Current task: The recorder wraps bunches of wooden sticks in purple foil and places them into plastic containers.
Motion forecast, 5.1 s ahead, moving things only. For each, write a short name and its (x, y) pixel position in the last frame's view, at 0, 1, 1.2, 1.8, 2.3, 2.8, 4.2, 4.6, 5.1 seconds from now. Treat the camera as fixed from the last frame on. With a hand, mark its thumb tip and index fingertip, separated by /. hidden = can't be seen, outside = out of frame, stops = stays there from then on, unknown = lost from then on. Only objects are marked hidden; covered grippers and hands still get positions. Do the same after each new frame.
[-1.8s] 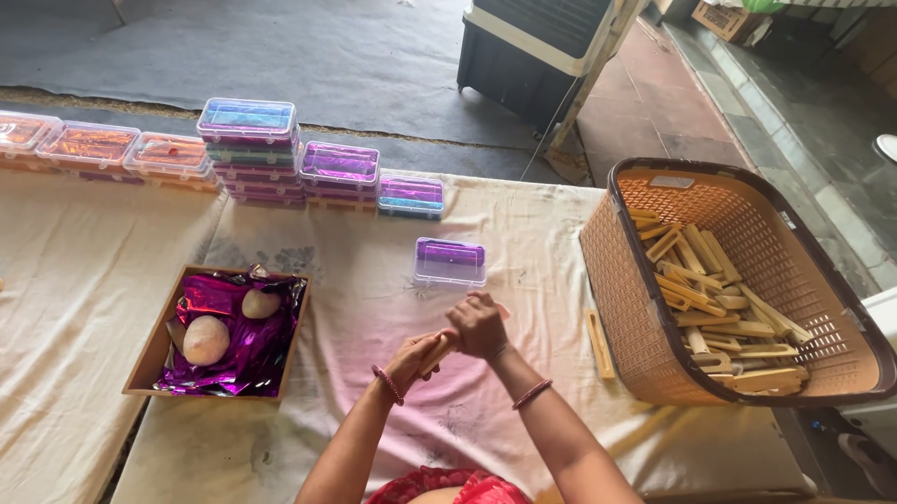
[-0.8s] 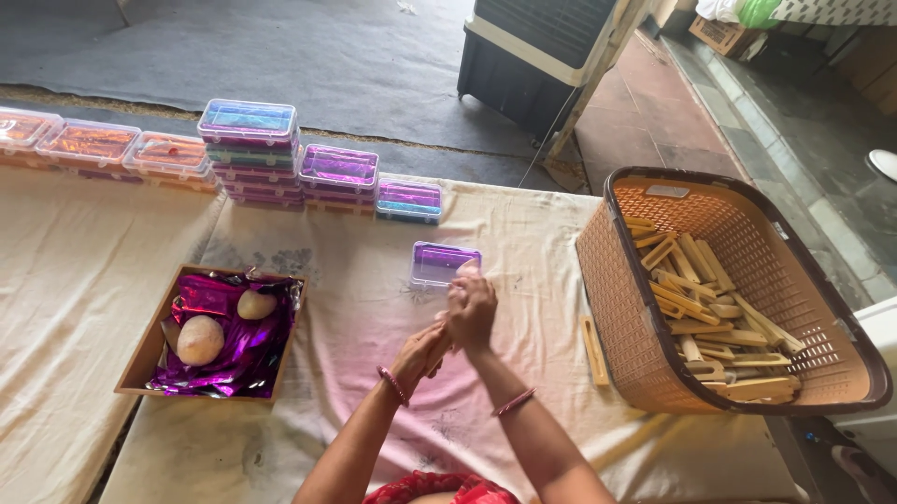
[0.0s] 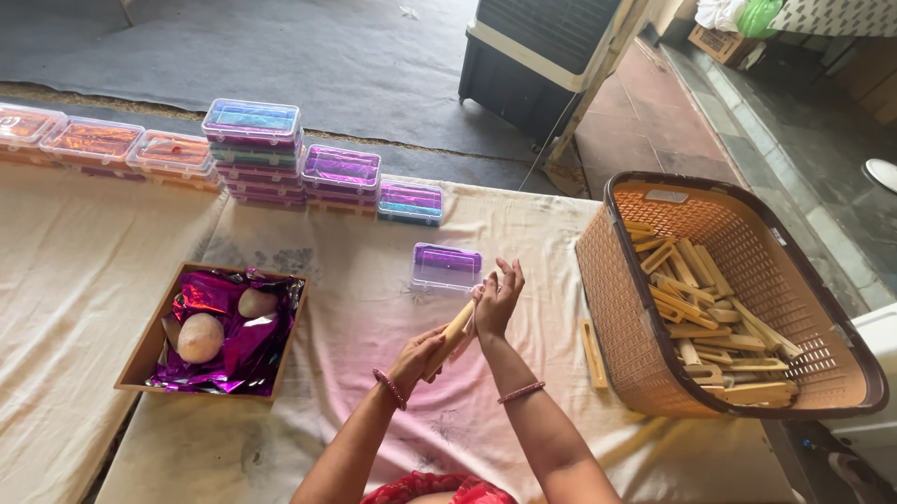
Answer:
pale pink cloth: (472, 319) (441, 368) (420, 382) (453, 362) (495, 355) stops
purple foil sheet: hidden hidden hidden hidden hidden hidden (280, 300) (290, 310) (327, 326)
pale slotted wooden stick: (451, 333) (453, 312) (429, 303) (459, 316) (418, 339) (415, 361) (433, 341) stops
tan slotted wooden stick: (454, 340) (457, 314) (433, 305) (428, 327) (423, 346) (417, 370) (433, 356) stops
left hand: (439, 337)/(451, 326) (444, 331)/(444, 313) (416, 320)/(416, 305) (448, 336)/(453, 321) (401, 366)/(412, 340) (405, 373)/(403, 352) (291, 329)/(276, 306) (295, 330)/(280, 317) (280, 338)/(279, 307)
right hand: (487, 279)/(498, 259) (465, 319)/(440, 315) (430, 332)/(430, 320) (466, 299)/(466, 284) (453, 323)/(472, 297) (431, 369)/(420, 352) (286, 323)/(292, 317) (305, 320)/(312, 317) (360, 332)/(358, 333)

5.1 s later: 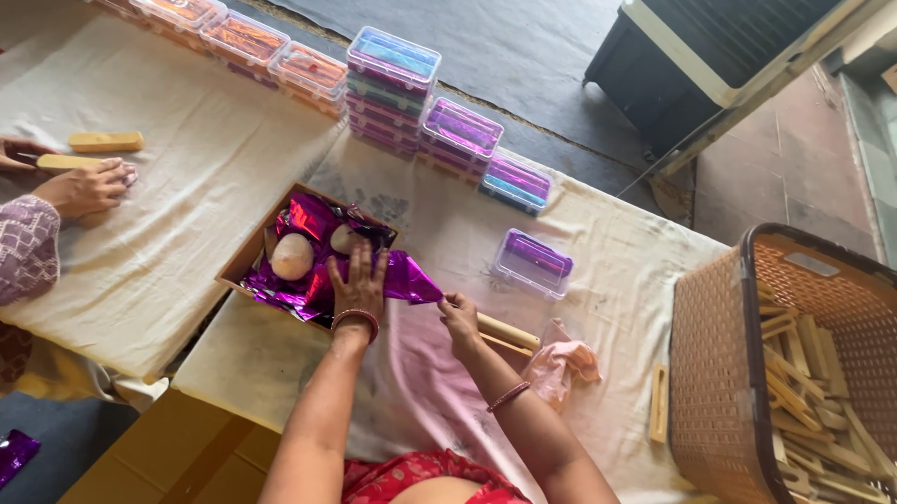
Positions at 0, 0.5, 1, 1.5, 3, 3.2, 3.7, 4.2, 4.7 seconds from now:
pale pink cloth: (559, 364) (559, 364) (559, 364) (559, 364) (533, 343) (494, 327) (559, 370) (516, 363) (509, 354)
purple foil sheet: (408, 280) (486, 339) (455, 310) (442, 286) (433, 294) stops
pale slotted wooden stick: (506, 330) (499, 329) (492, 328) (480, 329) (489, 338) (513, 325) (497, 329) stops
tan slotted wooden stick: (503, 344) (496, 343) (489, 341) (476, 338) (579, 379) (579, 379) (558, 368) (512, 372) (513, 351)
left hand: (368, 280)/(374, 250) (461, 355)/(461, 347) (443, 316)/(435, 311) (432, 308)/(452, 290) (466, 344)/(464, 323) (459, 346)/(457, 324) (463, 341)/(462, 320) (467, 341)/(464, 320) (473, 347)/(466, 320)
right hand: (438, 296)/(434, 297) (509, 327)/(506, 327) (503, 359)/(518, 328) (503, 358)/(502, 337) (529, 327)/(529, 319) (470, 328)/(463, 304) (577, 345)/(571, 345) (519, 375)/(516, 360) (507, 370)/(507, 351)

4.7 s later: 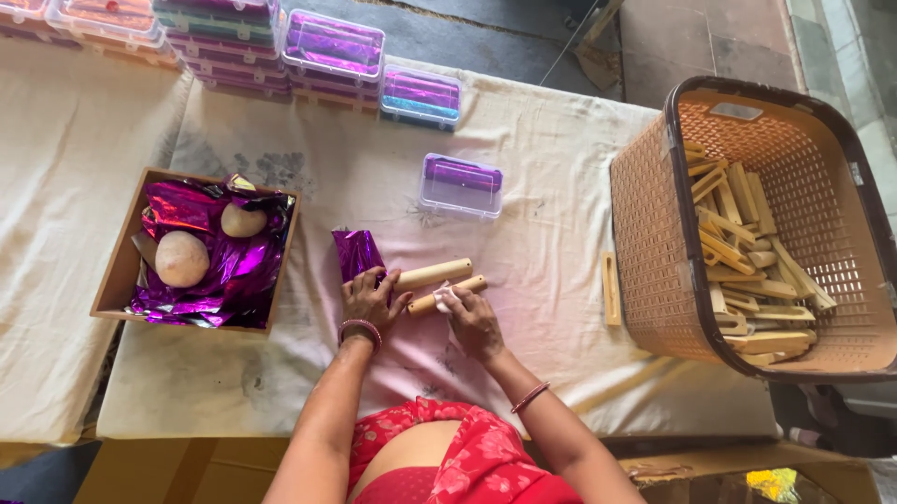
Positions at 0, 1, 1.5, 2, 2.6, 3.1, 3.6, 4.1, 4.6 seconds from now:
pale pink cloth: (444, 297) (444, 308) (443, 271) (484, 265) (456, 252) (417, 262) (417, 258) (440, 262) (480, 257)
purple foil sheet: (357, 253) (372, 257) stops
pale slotted wooden stick: (433, 273) (432, 273) (421, 278) (426, 272) (416, 278) (452, 265) (450, 270) (452, 272) (430, 275)
tan slotted wooden stick: (447, 294) (418, 299) (420, 292) (432, 288) (421, 295) (459, 279) (455, 286) (452, 289) (430, 291)
left hand: (409, 298)/(395, 272) (417, 312)/(404, 280) (409, 300)/(408, 286) (404, 297)/(405, 281) (404, 309)/(391, 281) (406, 306)/(386, 260) (399, 305)/(392, 260) (412, 302)/(401, 260) (406, 300)/(402, 274)
right hand: (448, 311)/(443, 293) (442, 307)/(443, 301) (438, 277)/(437, 258) (465, 290)/(462, 267) (437, 285)/(447, 247) (412, 286)/(410, 266) (410, 289)/(399, 269) (435, 276)/(431, 253) (470, 273)/(469, 250)

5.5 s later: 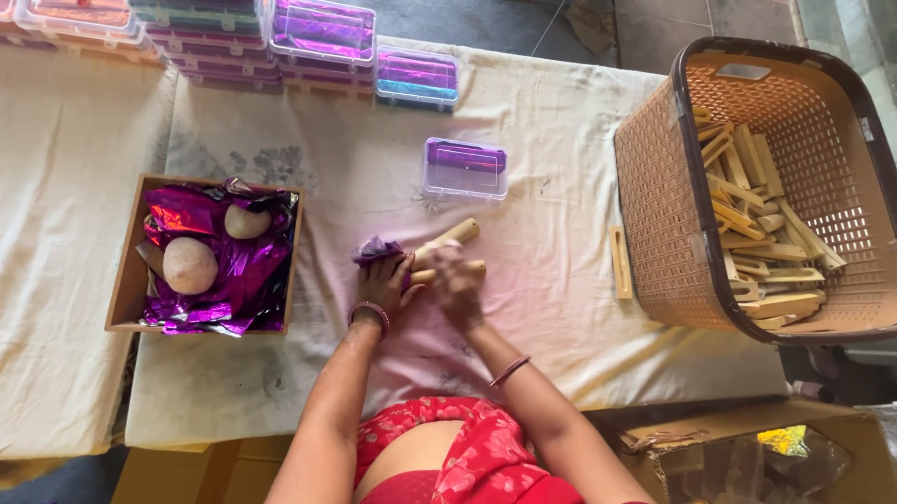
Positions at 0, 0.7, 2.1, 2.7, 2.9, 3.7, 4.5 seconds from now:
pale pink cloth: (446, 256) (479, 251) (450, 266) (468, 264) (455, 266) (424, 249) (549, 235)
purple foil sheet: (377, 253) (374, 253) (372, 273) (369, 274) (358, 257) (401, 300) (401, 302)
pale slotted wooden stick: (450, 239) (438, 241) (438, 237) (438, 237) (441, 236) (434, 231) (426, 251)
tan slotted wooden stick: (446, 273) (437, 272) (454, 262) (444, 261) (473, 241) stops
left hand: (421, 287)/(410, 253) (424, 293)/(414, 263) (422, 299)/(421, 276) (425, 293)/(419, 268) (415, 260)/(411, 246) (400, 262)/(411, 263) (396, 267)/(411, 258)
right hand: (435, 271)/(428, 255) (440, 271)/(457, 240) (429, 285)/(427, 277) (438, 286)/(446, 258) (444, 289)/(434, 272) (414, 274)/(407, 263) (490, 242)/(502, 218)

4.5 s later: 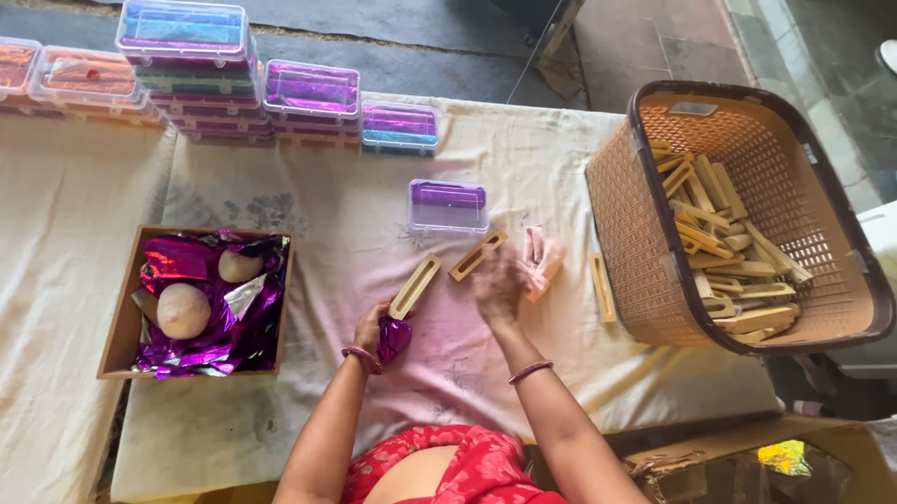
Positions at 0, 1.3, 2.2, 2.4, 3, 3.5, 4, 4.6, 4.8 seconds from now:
purple foil sheet: (392, 337) (400, 339) (404, 288) (407, 288) (402, 315) (397, 313) (406, 325) (398, 315) (397, 314)
pale slotted wooden stick: (415, 286) (425, 281) (429, 266) (435, 266) (399, 310) (400, 353) (424, 358) (394, 319) (397, 323)
tan slotted wooden stick: (476, 256) (438, 280) (433, 264) (439, 266) (404, 306) (402, 347) (426, 354) (396, 312) (397, 330)
left hand: (386, 303)/(401, 293) (412, 313)/(410, 300) (384, 288)/(389, 260) (392, 287)/(385, 260) (390, 295)/(380, 282) (381, 281)/(352, 268) (400, 341)/(382, 284) (394, 363)/(378, 283) (392, 348)/(370, 276)
right hand: (475, 273)/(485, 249) (432, 284)/(449, 275) (440, 294)/(449, 282) (441, 284)/(453, 283) (426, 327)/(417, 309) (430, 366)/(419, 346) (455, 375)/(437, 361) (418, 332)/(410, 307) (420, 338)/(413, 312)

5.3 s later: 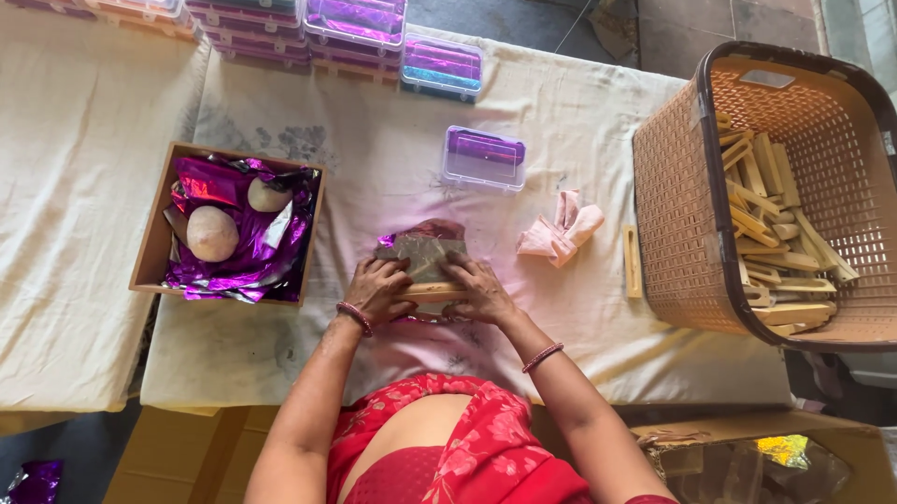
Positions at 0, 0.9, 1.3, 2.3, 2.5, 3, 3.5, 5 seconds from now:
left hand: (413, 308)/(407, 284) (421, 288)/(415, 264) (424, 290)/(414, 269) (427, 290)/(411, 272) (424, 287)/(412, 271) (416, 267)/(414, 263) (418, 265)/(411, 259) (408, 259)/(405, 251)
right hand: (448, 313)/(442, 265) (460, 289)/(461, 261) (461, 290)/(456, 264) (453, 294)/(453, 291) (450, 281)/(454, 278) (445, 262)/(451, 259) (448, 258)/(440, 247) (439, 271)/(418, 262)

